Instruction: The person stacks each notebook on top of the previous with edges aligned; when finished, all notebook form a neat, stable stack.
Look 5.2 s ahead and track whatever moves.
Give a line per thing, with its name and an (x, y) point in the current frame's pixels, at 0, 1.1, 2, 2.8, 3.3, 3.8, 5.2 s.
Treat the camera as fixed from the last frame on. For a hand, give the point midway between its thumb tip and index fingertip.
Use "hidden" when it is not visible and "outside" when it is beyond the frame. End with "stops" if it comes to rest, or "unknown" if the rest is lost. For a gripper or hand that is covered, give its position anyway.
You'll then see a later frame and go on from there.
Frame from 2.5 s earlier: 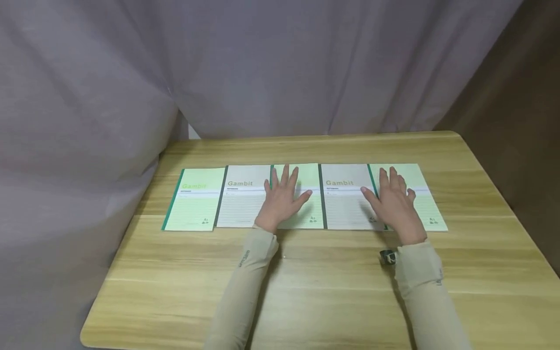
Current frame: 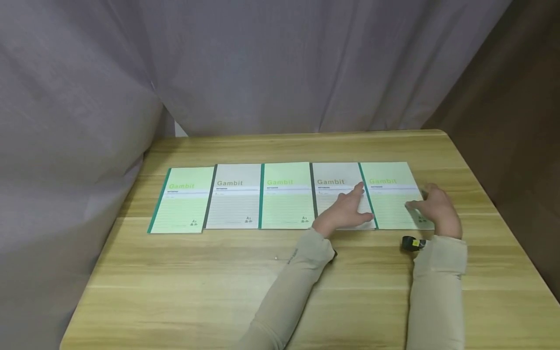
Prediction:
green Gambit notebook: (395, 194) (394, 195) (397, 197) (398, 198) (402, 200) (405, 200) (390, 189)
left hand: (376, 197) (389, 206) (392, 207) (388, 205) (387, 203) (387, 202) (369, 193)
right hand: (426, 195) (427, 203) (432, 211) (437, 207) (440, 211) (442, 211) (424, 202)

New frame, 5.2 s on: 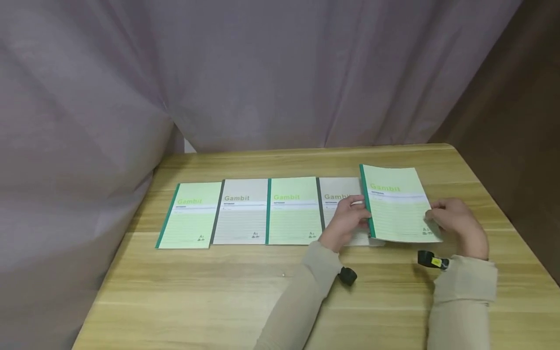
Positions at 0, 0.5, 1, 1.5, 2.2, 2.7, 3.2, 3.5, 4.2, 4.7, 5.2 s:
green Gambit notebook: (399, 202) (385, 196) (368, 191) (349, 189) (323, 192) (308, 196) (299, 199) (298, 202) (294, 208) stops
left hand: (377, 206) (362, 199) (345, 195) (327, 193) (302, 197) (291, 200) (282, 204) (281, 205) stops
right hand: (434, 215) (421, 203) (404, 200) (385, 197) (359, 200) (345, 204) (333, 207) (332, 208) (328, 213) stops

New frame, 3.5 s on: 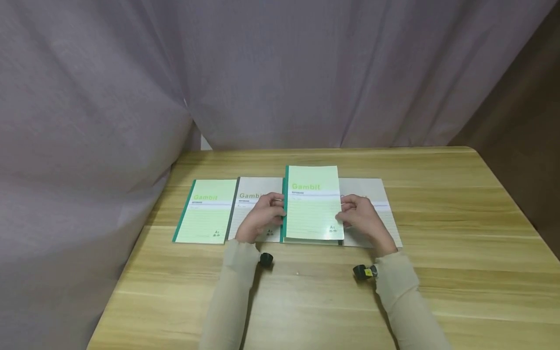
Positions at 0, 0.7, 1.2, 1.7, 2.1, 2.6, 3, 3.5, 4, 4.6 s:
left hand: (295, 204) (293, 207) (293, 206) (293, 207) (292, 207) (297, 199) (306, 198) (316, 199) (327, 198) (342, 202)
right hand: (347, 209) (343, 213) (342, 214) (342, 214) (343, 213) (355, 204) (364, 201) (377, 197) (387, 201) (395, 204)

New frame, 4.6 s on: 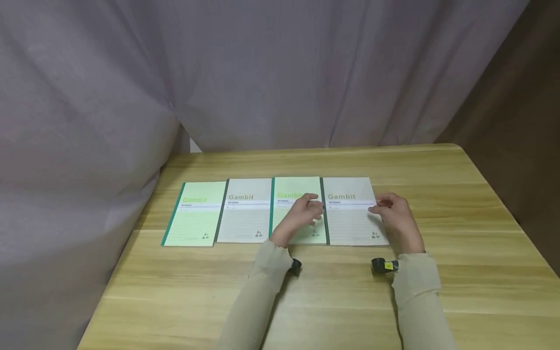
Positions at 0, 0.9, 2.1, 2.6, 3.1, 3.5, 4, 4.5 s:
gray Gambit notebook: (352, 210) (356, 210) (362, 215) (359, 209) (354, 206) (349, 205) (343, 206) (334, 204)
left hand: (329, 201) (337, 207) (342, 212) (339, 210) (333, 206) (329, 203) (323, 202) (314, 199)
right hand: (382, 203) (387, 211) (393, 215) (394, 211) (389, 206) (384, 205) (378, 204) (369, 201)

